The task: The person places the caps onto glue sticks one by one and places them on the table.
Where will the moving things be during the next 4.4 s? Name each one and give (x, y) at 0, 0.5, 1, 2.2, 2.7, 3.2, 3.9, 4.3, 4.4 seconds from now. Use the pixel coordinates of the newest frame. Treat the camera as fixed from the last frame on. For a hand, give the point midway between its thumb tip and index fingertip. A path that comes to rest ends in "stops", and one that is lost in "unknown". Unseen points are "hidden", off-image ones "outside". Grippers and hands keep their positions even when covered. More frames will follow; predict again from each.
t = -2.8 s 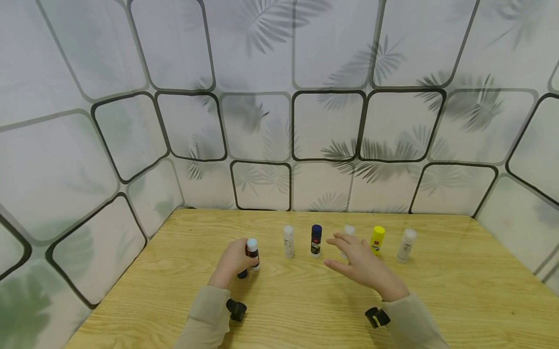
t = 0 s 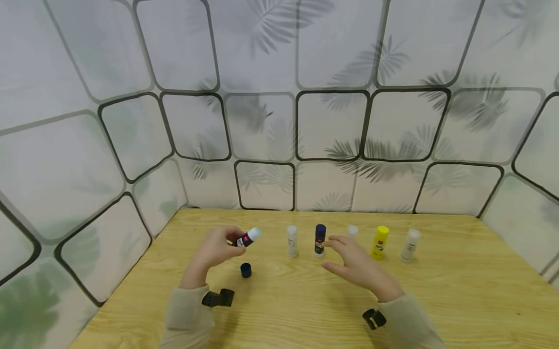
dark blue glue stick: (245, 239) (238, 237) (228, 234) (233, 237) (237, 238) (242, 240) (260, 244) (291, 241) (295, 240)
dark blue glue stick cap: (246, 269) (246, 269) (246, 269) (246, 272) (252, 275) (270, 255) (328, 245) (332, 242) (333, 242)
left hand: (247, 243) (240, 241) (232, 237) (237, 240) (239, 241) (245, 243) (263, 247) (293, 245) (296, 245)
right hand: (320, 253) (283, 257) (249, 257) (239, 275) (250, 276) (266, 255) (321, 244) (326, 242) (327, 243)

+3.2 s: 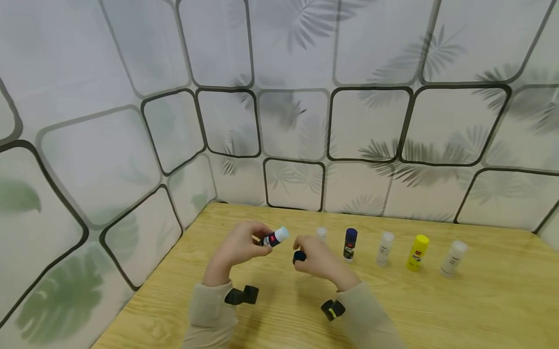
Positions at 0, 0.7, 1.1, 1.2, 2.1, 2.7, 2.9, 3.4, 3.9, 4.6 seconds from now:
dark blue glue stick: (272, 239) (289, 245) (323, 244) (327, 243) (336, 252) (335, 254) (336, 254) (337, 253) (333, 280) (333, 280)
dark blue glue stick cap: (299, 257) (362, 251) (367, 249) (367, 249) (362, 251) (357, 250) (355, 251) (354, 249) (334, 284) (334, 284)
left hand: (274, 243) (292, 249) (324, 248) (327, 249) (336, 257) (335, 259) (336, 259) (338, 257) (348, 253) (346, 270)
right hand: (294, 256) (353, 250) (360, 249) (360, 249) (356, 253) (356, 252) (356, 252) (354, 251) (345, 255) (351, 257)

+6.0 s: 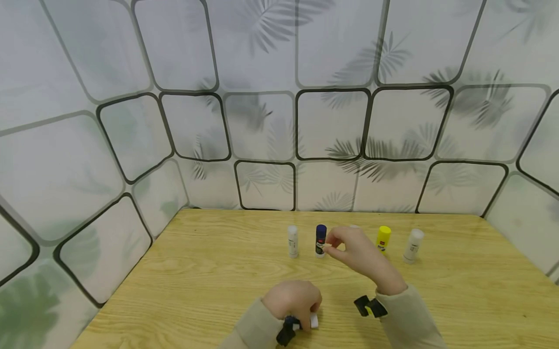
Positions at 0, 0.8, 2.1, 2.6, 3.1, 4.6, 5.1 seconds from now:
dark blue glue stick: (307, 322) (314, 264) (316, 233) (319, 245) (318, 246) (271, 233) (268, 242)
dark blue glue stick cap: hidden (316, 276) (339, 224) (331, 229) (328, 231) (272, 220) (268, 230)
left hand: (309, 321) (316, 263) (311, 237) (321, 247) (322, 248) (274, 231) (270, 240)
right hand: (324, 249) (327, 247) (337, 224) (331, 227) (327, 229) (324, 233) (323, 234)

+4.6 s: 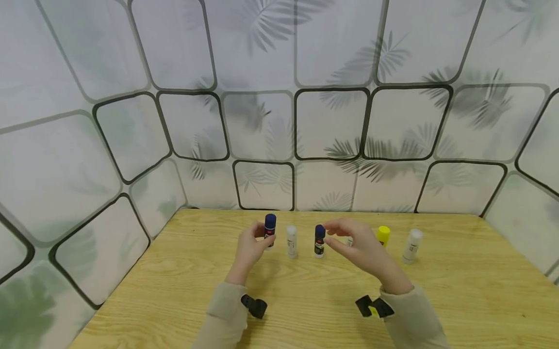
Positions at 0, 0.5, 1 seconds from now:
dark blue glue stick: (270, 234) (267, 242) (267, 246)
dark blue glue stick cap: (271, 220) (267, 230) (266, 233)
left hand: (273, 232) (269, 240) (269, 244)

